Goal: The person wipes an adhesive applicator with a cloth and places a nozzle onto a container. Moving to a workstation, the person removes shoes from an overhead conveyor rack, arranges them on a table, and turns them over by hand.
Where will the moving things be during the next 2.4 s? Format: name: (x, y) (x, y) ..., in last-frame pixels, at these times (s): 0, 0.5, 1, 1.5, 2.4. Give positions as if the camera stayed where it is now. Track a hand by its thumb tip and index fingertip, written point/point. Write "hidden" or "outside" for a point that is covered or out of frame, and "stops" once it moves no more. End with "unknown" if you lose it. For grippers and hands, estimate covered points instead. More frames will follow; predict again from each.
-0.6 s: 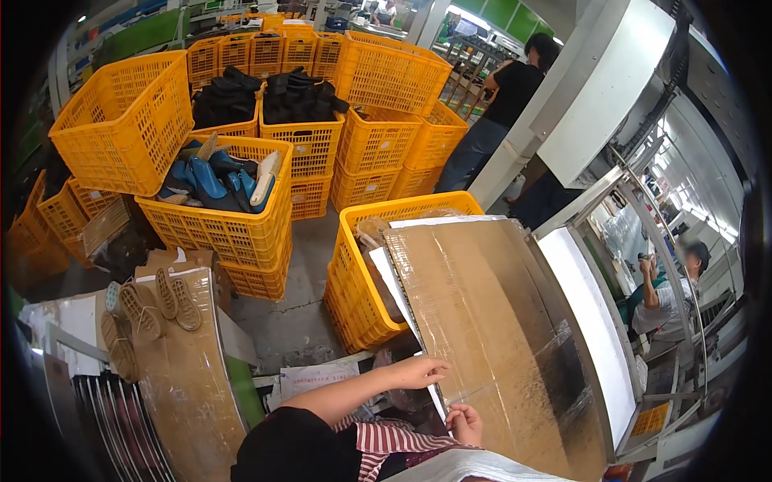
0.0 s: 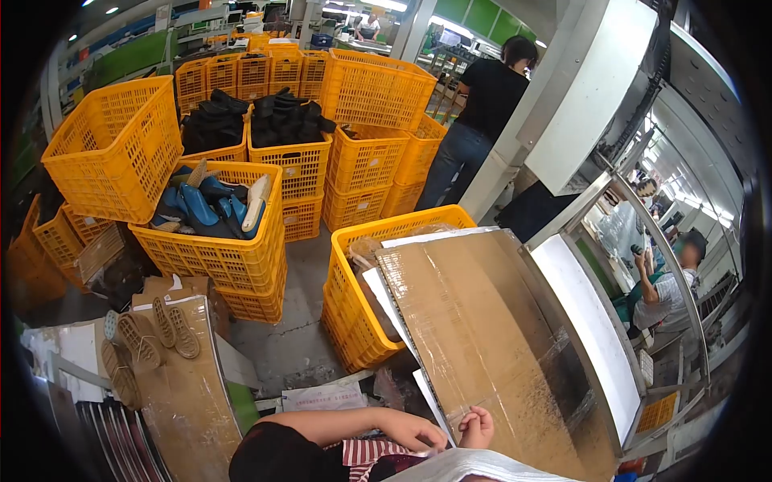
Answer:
left hand: (429, 457)/(429, 454) (444, 447)/(455, 445) (449, 442)/(453, 436) (414, 436)/(414, 421) outside
right hand: (473, 415)/(471, 408) (465, 427)/(464, 419) (471, 433)/(472, 426) (459, 424)/(456, 416) outside

